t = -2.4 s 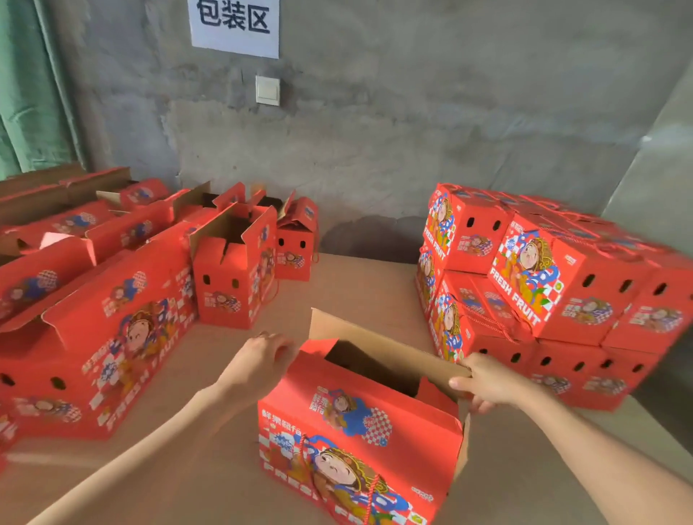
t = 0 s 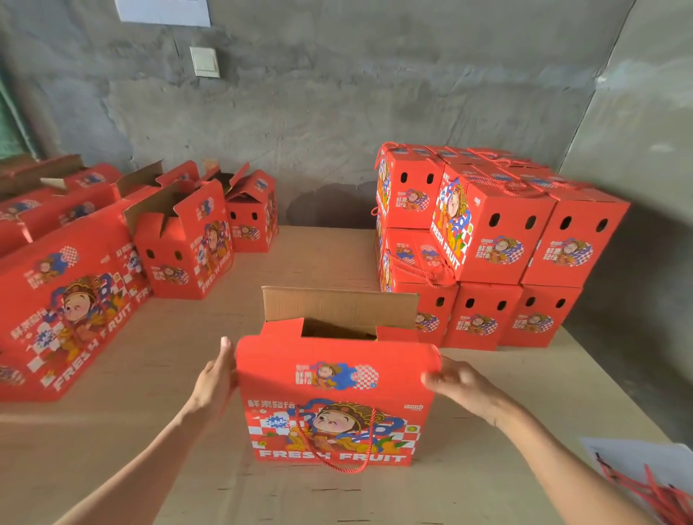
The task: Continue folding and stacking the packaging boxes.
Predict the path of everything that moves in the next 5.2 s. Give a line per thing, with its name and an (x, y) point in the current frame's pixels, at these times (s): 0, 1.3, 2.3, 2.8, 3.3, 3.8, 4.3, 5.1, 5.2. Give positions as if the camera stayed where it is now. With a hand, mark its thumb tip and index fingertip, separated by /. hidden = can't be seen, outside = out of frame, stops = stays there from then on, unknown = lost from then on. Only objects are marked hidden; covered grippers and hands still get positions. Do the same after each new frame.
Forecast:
left hand: (229, 337)/(263, 357) (270, 338)/(265, 346) (273, 344)/(241, 313) (304, 342)/(281, 326) (306, 350)/(297, 313) (310, 344)/(299, 315) (322, 341)/(324, 315) (311, 347)/(307, 317) (302, 341)/(293, 313)
right hand: (417, 376)/(403, 367) (415, 354)/(414, 359) (405, 352)/(405, 323) (397, 351)/(394, 321) (395, 349)/(389, 327) (395, 349)/(387, 326) (385, 353)/(370, 333) (375, 379)/(384, 355) (362, 394)/(375, 364)

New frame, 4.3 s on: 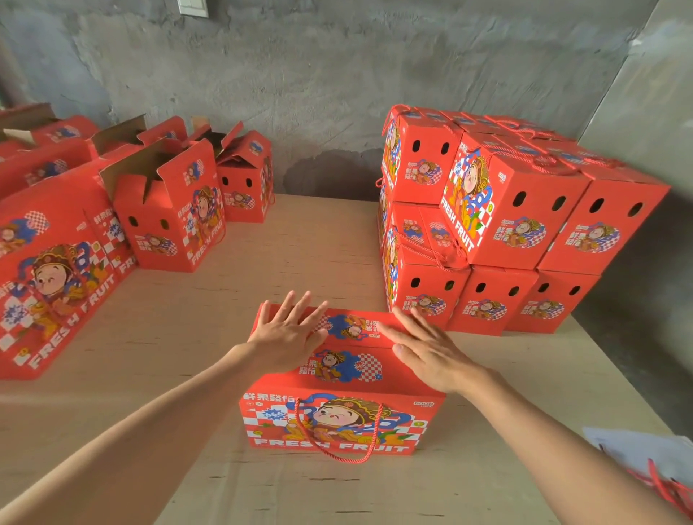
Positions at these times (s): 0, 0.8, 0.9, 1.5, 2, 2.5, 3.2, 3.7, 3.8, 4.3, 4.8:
red fruit gift box: (341, 384) (333, 373) (333, 376) (340, 370) (346, 383) (347, 372) (352, 374) (399, 321) (411, 300) (442, 201) (429, 217)
left hand: (324, 327)/(327, 298) (312, 334)/(308, 300) (302, 327)/(292, 295) (290, 372)/(304, 413) (335, 260)/(308, 303) (291, 338)/(308, 325) (299, 349)/(304, 325) (363, 359)/(325, 230) (381, 323)/(343, 205) (417, 217)/(405, 150) (427, 238)/(418, 188)
right hand: (393, 343)/(377, 320) (383, 373)/(392, 345) (369, 391)/(383, 355) (386, 331)/(383, 336) (342, 292)/(327, 290) (332, 243)/(325, 243) (310, 292)/(308, 299) (371, 131)/(366, 134) (393, 88)/(389, 92) (477, 29)/(479, 37) (433, 189)/(443, 155)

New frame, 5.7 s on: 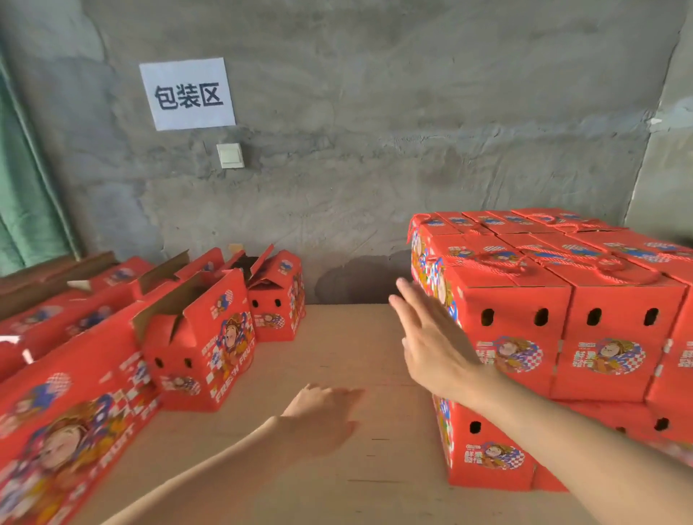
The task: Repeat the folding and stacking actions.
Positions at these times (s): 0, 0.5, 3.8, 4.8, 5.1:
red fruit gift box: (200, 344) (200, 344) outside outside outside
left hand: (358, 413)/(365, 384) (152, 373)/(158, 346) outside outside outside
right hand: (409, 333)/(392, 289) (219, 394)/(203, 371) outside outside outside

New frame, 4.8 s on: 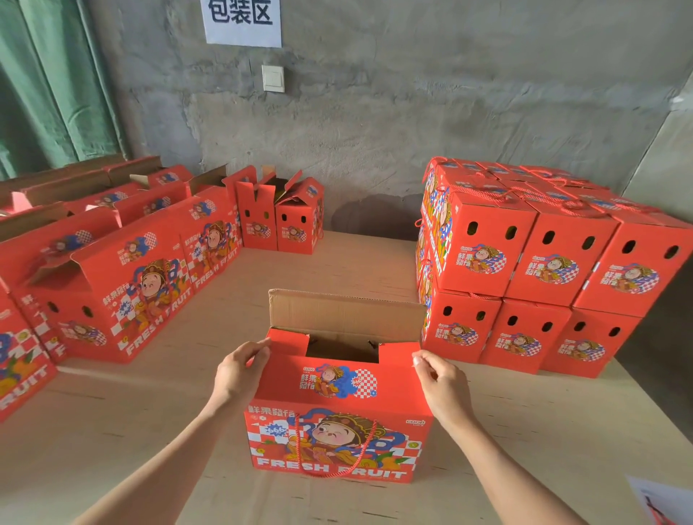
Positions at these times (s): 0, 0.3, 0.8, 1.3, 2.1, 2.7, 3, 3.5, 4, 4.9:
red fruit gift box: (340, 403) (341, 402) (340, 402) (343, 406) (339, 406) (338, 404) (337, 404) (337, 403) (338, 399) (351, 393)
left hand: (264, 346)/(272, 341) (267, 353)/(271, 355) (262, 351)/(273, 349) (305, 355)/(301, 330) (323, 360)/(313, 323) (326, 357)/(317, 322) (325, 355)/(316, 321) (318, 347)/(320, 319) (360, 406)/(356, 391) (298, 346)/(294, 388)
right hand: (417, 359)/(412, 356) (416, 363)/(414, 359) (408, 366)/(396, 358) (398, 361)/(422, 324) (399, 363)/(404, 336) (395, 361)/(377, 338) (396, 361)/(378, 339) (394, 352)/(376, 333) (381, 353)/(377, 337) (393, 370)/(382, 395)

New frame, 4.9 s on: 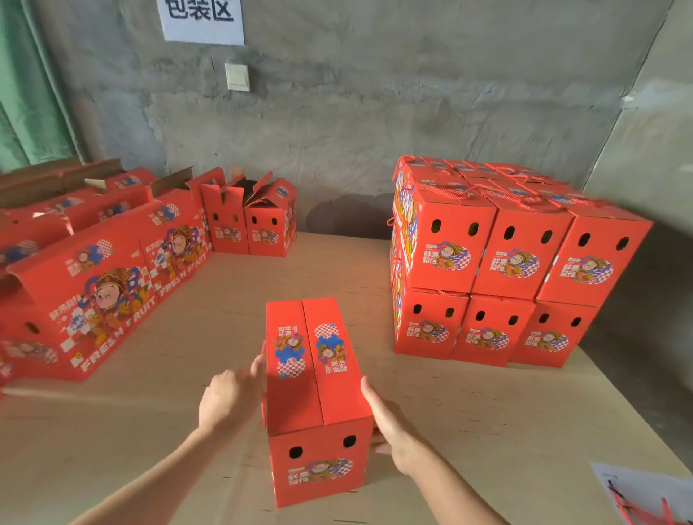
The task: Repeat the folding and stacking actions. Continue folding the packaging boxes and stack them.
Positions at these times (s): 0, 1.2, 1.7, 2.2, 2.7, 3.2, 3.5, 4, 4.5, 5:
red fruit gift box: (315, 398) (327, 399) (339, 347) (354, 344) (364, 349) (378, 310) (382, 288) (390, 262) stops
left hand: (259, 353)/(256, 397) (279, 366)/(280, 352) (283, 329)/(260, 265) (291, 341)/(298, 319) (295, 327)/(303, 315) (315, 295)/(330, 267) (313, 276)/(329, 252) (240, 290)/(255, 269) (174, 236)/(174, 214) (186, 241)/(185, 216)
right hand: (357, 372)/(348, 398) (302, 272)/(298, 279) (295, 184)/(293, 189) (314, 257)/(315, 267) (311, 352)/(314, 312) (350, 292)/(343, 267) (342, 291)/(345, 278) (326, 286)/(328, 282) (268, 244)/(256, 226) (255, 237)/(254, 228)

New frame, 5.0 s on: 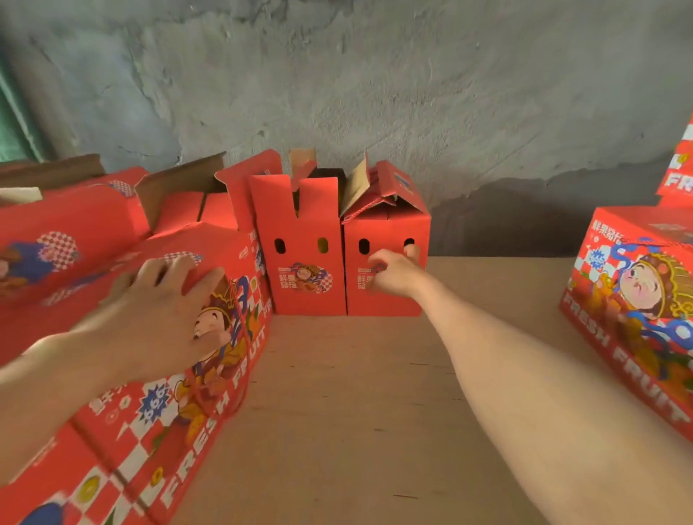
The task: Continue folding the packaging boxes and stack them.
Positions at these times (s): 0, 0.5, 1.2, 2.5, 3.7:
red fruit gift box: (386, 244) (400, 268) (406, 271) (450, 321) hidden
red fruit gift box: (303, 240) (303, 240) (302, 243) (309, 325) hidden
left hand: (228, 324)/(222, 255) (236, 324)/(224, 261) (210, 265)/(219, 251) (385, 409)/(336, 367) unknown
right hand: (374, 283)/(365, 262) (396, 309)/(397, 293) (304, 290)/(312, 265) (478, 450)/(460, 415) unknown

